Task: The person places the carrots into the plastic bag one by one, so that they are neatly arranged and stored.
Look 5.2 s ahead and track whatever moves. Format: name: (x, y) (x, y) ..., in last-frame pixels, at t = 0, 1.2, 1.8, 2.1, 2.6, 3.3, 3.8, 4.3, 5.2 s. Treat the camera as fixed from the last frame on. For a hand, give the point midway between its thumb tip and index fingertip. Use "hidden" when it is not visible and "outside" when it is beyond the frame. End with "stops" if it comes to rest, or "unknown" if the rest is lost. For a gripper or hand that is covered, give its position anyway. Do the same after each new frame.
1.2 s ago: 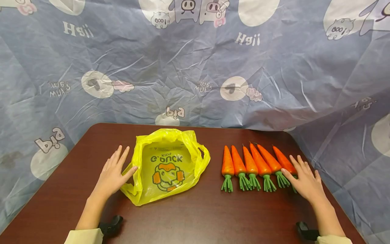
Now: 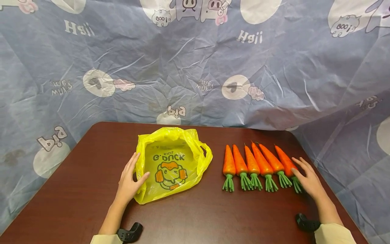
orange carrot with green top: (288, 165) (290, 166) (292, 166) (294, 165) (279, 157) (239, 167) (211, 176) (185, 175) (157, 170)

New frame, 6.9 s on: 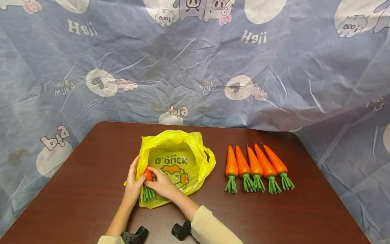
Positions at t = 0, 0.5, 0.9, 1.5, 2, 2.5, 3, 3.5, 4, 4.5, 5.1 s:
right hand: (149, 174) (153, 174) (159, 172) (183, 166) (211, 164) (236, 164) (270, 159) (283, 158) (280, 163) (281, 164) (286, 164)

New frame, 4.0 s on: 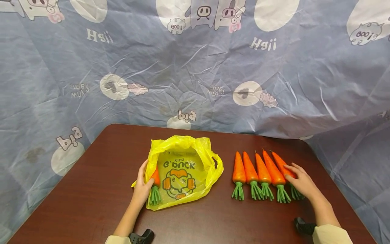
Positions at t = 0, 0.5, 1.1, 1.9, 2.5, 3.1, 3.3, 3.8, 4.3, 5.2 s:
orange carrot with green top: (288, 171) (288, 173) (293, 174) (255, 176) (225, 184) (193, 182) (189, 180) (180, 172) (173, 170) (165, 172)
right hand: (289, 171) (290, 172) (296, 172) (256, 174) (225, 184) (194, 182) (189, 179) (182, 170) (173, 167) (165, 170)

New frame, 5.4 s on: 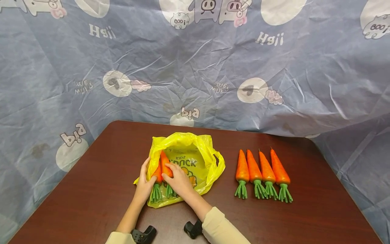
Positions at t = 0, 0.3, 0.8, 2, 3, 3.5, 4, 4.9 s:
orange carrot with green top: (281, 174) (281, 174) (281, 174) (281, 174) (281, 174) (280, 172) (284, 174) (257, 170)
right hand: (167, 169) (169, 168) (174, 168) (227, 164) (277, 163) (281, 171) (286, 172) (258, 169)

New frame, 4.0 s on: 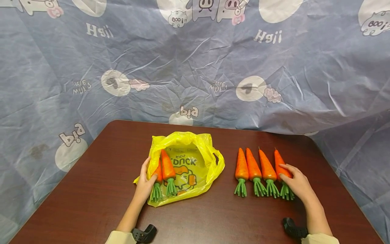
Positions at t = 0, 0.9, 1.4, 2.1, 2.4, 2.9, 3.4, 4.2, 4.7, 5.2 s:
orange carrot with green top: (283, 172) (256, 168) (236, 175) (202, 187) (192, 179) (181, 166) (178, 163) stops
right hand: (285, 170) (257, 167) (237, 176) (203, 188) (192, 179) (181, 166) (178, 161) (180, 160) (191, 159) (206, 158)

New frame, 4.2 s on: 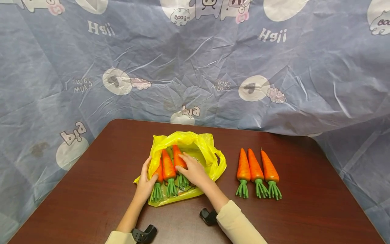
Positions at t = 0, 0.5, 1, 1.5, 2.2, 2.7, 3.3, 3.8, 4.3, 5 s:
orange carrot with green top: (271, 172) (271, 172) (271, 172) (271, 172) (271, 172) (269, 173) (269, 167) (241, 170) (210, 180) (191, 163)
right hand: (181, 161) (192, 159) (208, 159) (232, 162) (271, 167) (271, 172) (270, 165) (242, 170) (212, 181) (191, 164)

